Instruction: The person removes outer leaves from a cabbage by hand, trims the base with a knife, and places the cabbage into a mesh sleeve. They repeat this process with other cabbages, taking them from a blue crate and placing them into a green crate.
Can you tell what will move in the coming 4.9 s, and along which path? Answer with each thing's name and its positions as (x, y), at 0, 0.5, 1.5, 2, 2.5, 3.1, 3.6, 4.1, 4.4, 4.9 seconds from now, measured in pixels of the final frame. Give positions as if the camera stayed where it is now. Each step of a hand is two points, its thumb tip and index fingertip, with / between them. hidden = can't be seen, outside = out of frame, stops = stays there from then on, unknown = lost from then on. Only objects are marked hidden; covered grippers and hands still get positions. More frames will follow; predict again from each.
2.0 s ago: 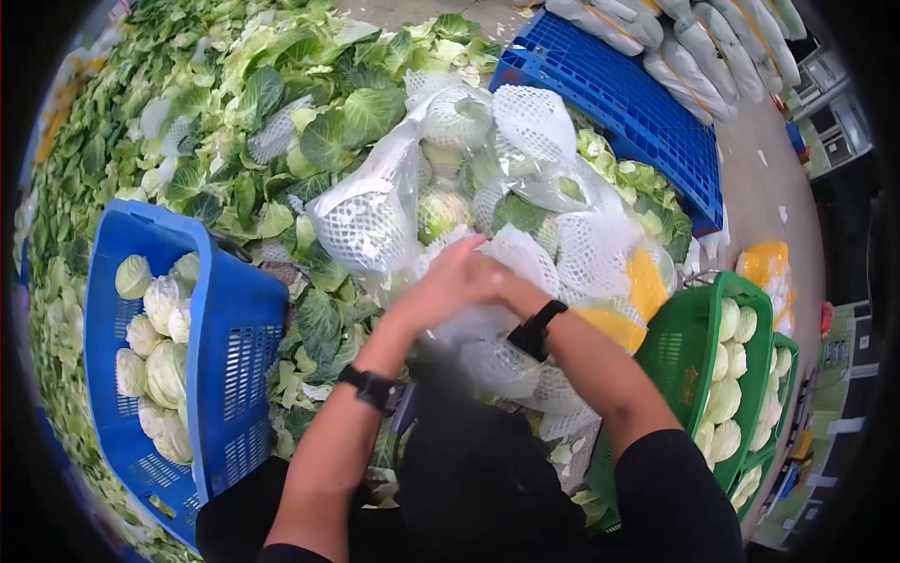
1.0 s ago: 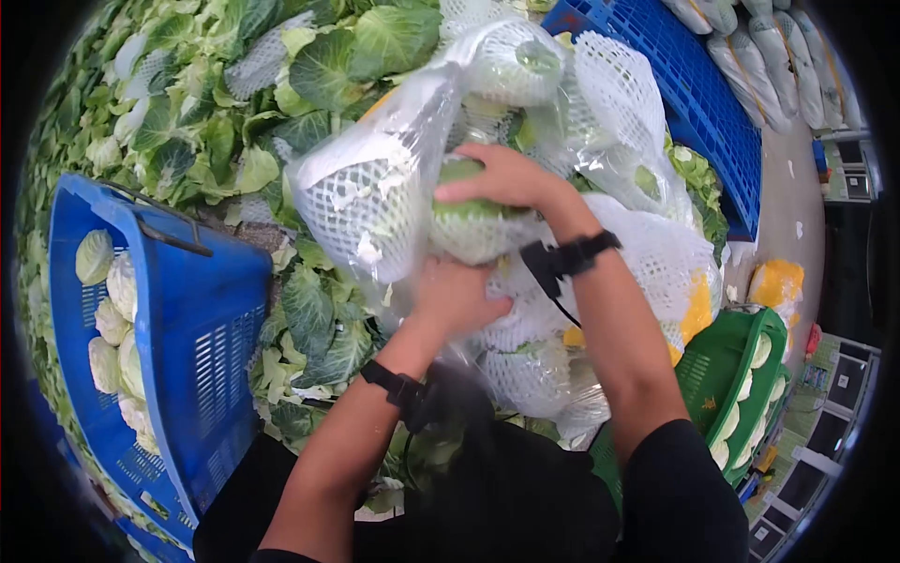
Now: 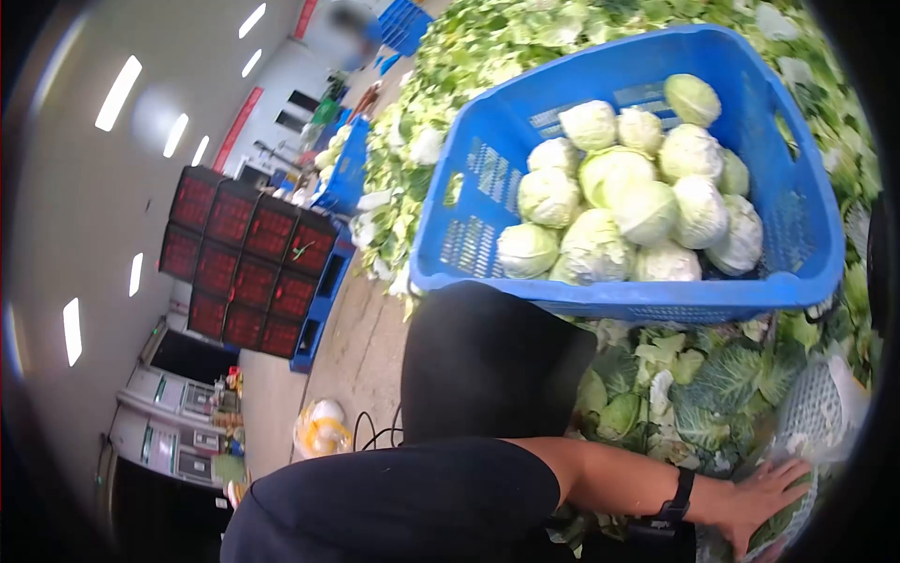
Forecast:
green cabbage head: (776, 518) (759, 498) (658, 395) outside (572, 499) (602, 444) (616, 463) (587, 424) (594, 477) (604, 492)
large dark green cabbage leaf: hidden hidden hidden hidden (527, 490) (496, 514) (528, 506) stops
left hand: (739, 549)/(807, 480) (778, 452)/(796, 432) (722, 407)/(745, 412) (553, 554)/(631, 480) (569, 444)/(604, 464) (579, 397)/(630, 434) (592, 416)/(626, 442) (579, 403)/(608, 433) (597, 436)/(618, 443) (608, 433)/(622, 417)
right hand: (778, 506)/(785, 491) (765, 452)/(775, 444) unknown

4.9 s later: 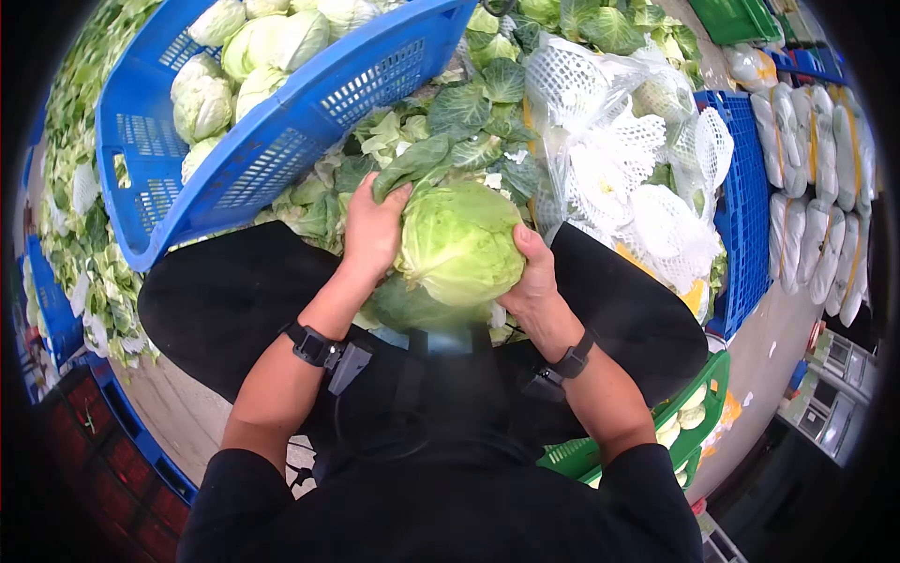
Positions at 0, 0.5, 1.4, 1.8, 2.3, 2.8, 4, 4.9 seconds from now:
green cabbage head: (460, 242) (140, 420) (140, 420) (140, 420) (193, 407) (97, 435) (459, 194) (442, 153)
left hand: (408, 187)/(403, 173) (456, 246)/(460, 244) (166, 321)/(191, 298) (208, 306)/(182, 310) (220, 383)/(228, 386) (57, 247)/(172, 186) (410, 168)/(445, 169) (355, 138)/(419, 135)
right hand: (519, 227)/(472, 196) (414, 266)/(405, 226) (449, 216)/(441, 186) (515, 217)/(511, 185) (448, 223)/(450, 191) (364, 530)/(392, 131) (487, 240)/(496, 233) (489, 230)/(497, 181)

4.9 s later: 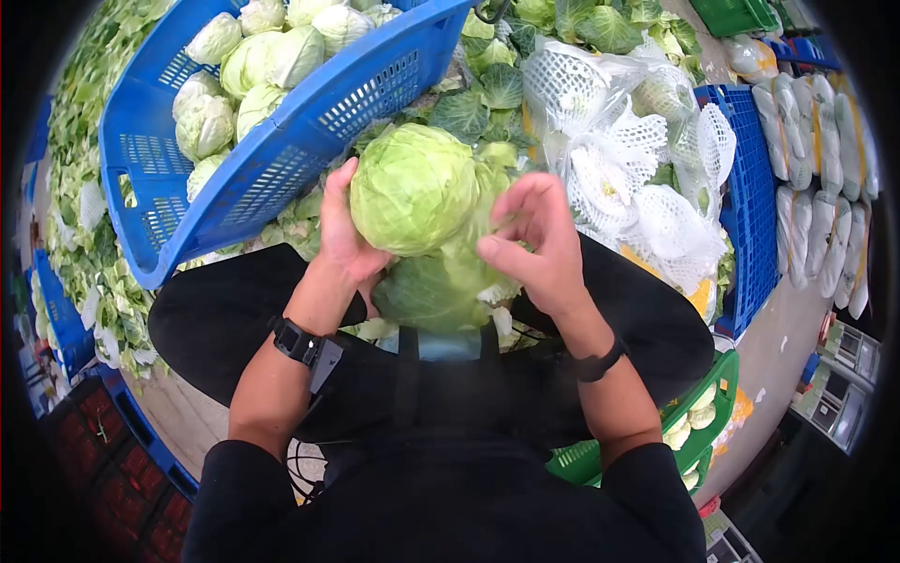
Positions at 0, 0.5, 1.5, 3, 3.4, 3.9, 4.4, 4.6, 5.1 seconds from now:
green cabbage head: (413, 189) (418, 215) (444, 209) (405, 275) (404, 288) (426, 248) (431, 227) stops
left hand: (350, 156)/(414, 150) (361, 172)/(414, 165) (354, 173)/(409, 162) (356, 180)/(424, 201) (397, 204)/(426, 226) (390, 181)/(439, 191) (391, 178)/(447, 184) (391, 184)/(441, 191) (399, 182)/(439, 183)
right hand: (483, 244)/(491, 194) (480, 242)/(470, 218) (461, 234)/(477, 198) (455, 289)/(453, 230) (457, 306)/(458, 289) (502, 247)/(513, 237) (519, 238)/(516, 210) (522, 250)/(500, 210) (494, 213)/(499, 210)

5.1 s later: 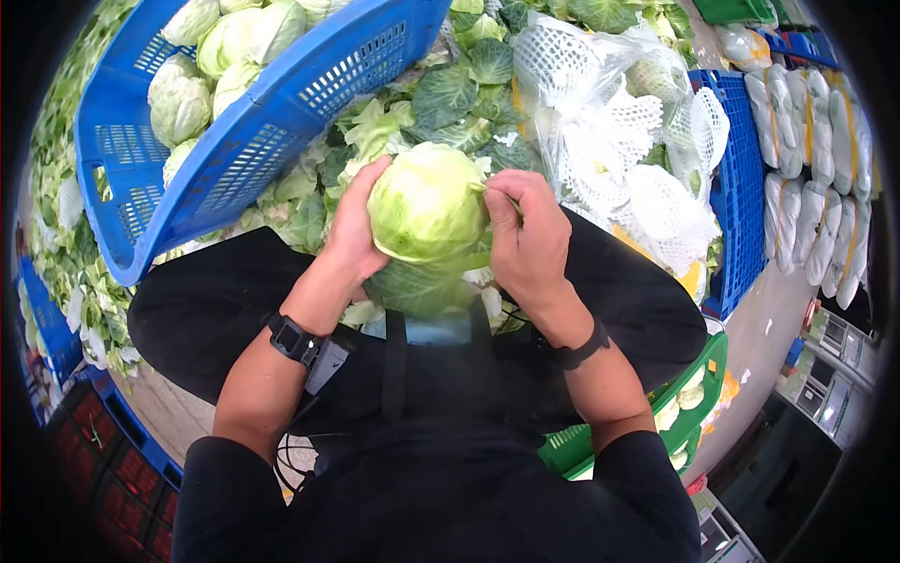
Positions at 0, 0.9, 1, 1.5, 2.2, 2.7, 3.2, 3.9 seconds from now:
green cabbage head: (427, 204) (430, 170) (429, 169) (428, 159) (459, 159) (406, 173) (384, 162) (415, 192)
left hand: (385, 159)/(427, 160) (366, 150)/(391, 139) (366, 149)/(390, 136) (359, 147)/(401, 129) (314, 163)/(376, 113) (357, 140)/(395, 123) (315, 134)/(377, 117) (375, 161)/(385, 141)
right hand: (490, 192)/(495, 188) (477, 175)/(491, 152) (470, 188)/(481, 168) (478, 186)/(498, 156) (474, 228)/(514, 144) (445, 233)/(466, 197) (424, 305)/(416, 259) (445, 245)/(463, 221)

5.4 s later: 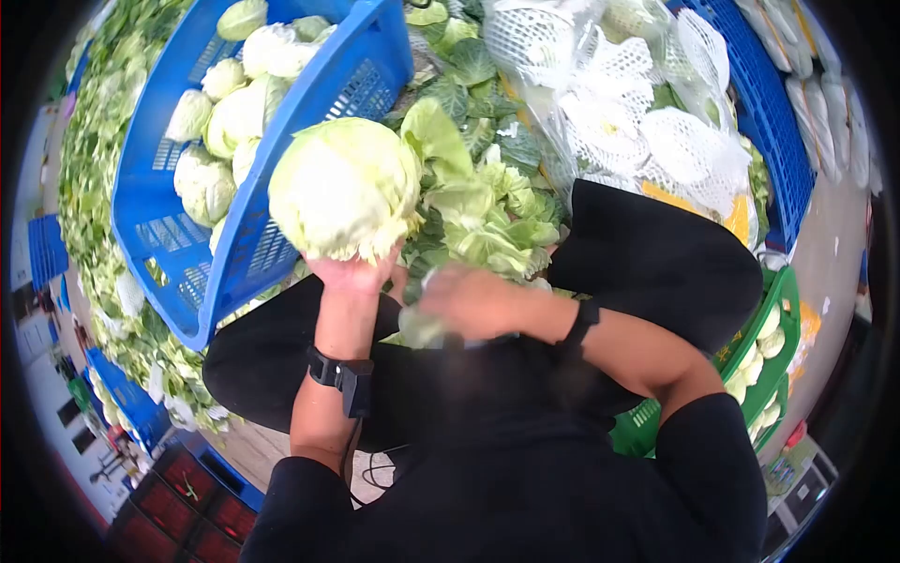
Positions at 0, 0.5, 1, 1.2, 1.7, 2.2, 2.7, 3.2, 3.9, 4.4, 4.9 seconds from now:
green cabbage head: (345, 190) (423, 217) (418, 216) (414, 211) (431, 226) (428, 245) (442, 221) (435, 224) (437, 246) (450, 285) (459, 290)
left hand: (293, 204)/(352, 158) (347, 202)/(411, 170) (339, 201)/(408, 170) (339, 199)/(404, 167) (352, 199)/(420, 176) (345, 215)/(415, 187) (417, 214)/(425, 182) (433, 229)/(416, 183) (460, 266)/(413, 207) (421, 267)/(451, 224) (441, 216)/(474, 232)
right hand: (456, 324)/(426, 306) (468, 229)/(480, 197) (464, 218)/(483, 204) (473, 202)/(482, 194) (503, 155)/(504, 141) (501, 143)/(493, 158) (523, 132)/(504, 133) (469, 263)/(458, 180) (458, 253)/(441, 187) (451, 258)/(437, 236) (462, 236)/(474, 229)

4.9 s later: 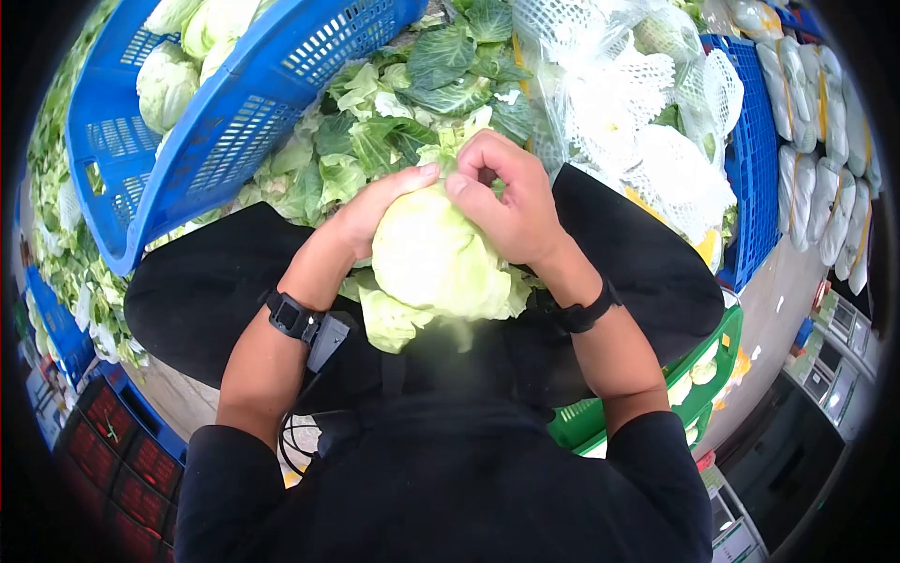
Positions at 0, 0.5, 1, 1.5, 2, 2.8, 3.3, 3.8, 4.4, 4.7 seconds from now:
green cabbage head: (432, 249) (434, 221) (441, 206) (420, 162) (416, 163) (354, 124) (360, 185) (275, 255) (253, 199) (261, 191)
light green cabbage leaf: hidden hidden hidden hidden hidden (320, 140) (444, 215) (551, 93) (519, 105) (519, 105)
left hand: (428, 162)/(457, 189) (414, 157)/(454, 180) (399, 151)/(455, 163) (444, 168)/(395, 116) (441, 210)/(381, 106) (264, 104)/(335, 81) (397, 239)/(312, 138) (194, 243)/(273, 184) (174, 222)/(238, 153) (168, 220)/(244, 146)
right hand: (454, 188)/(469, 184) (455, 190)/(472, 163) (521, 149)/(541, 141) (419, 227)/(463, 122) (439, 217)/(445, 110) (422, 217)/(438, 148) (394, 270)/(399, 202) (496, 115)/(514, 117) (398, 209)/(384, 206) (456, 182)/(475, 172)

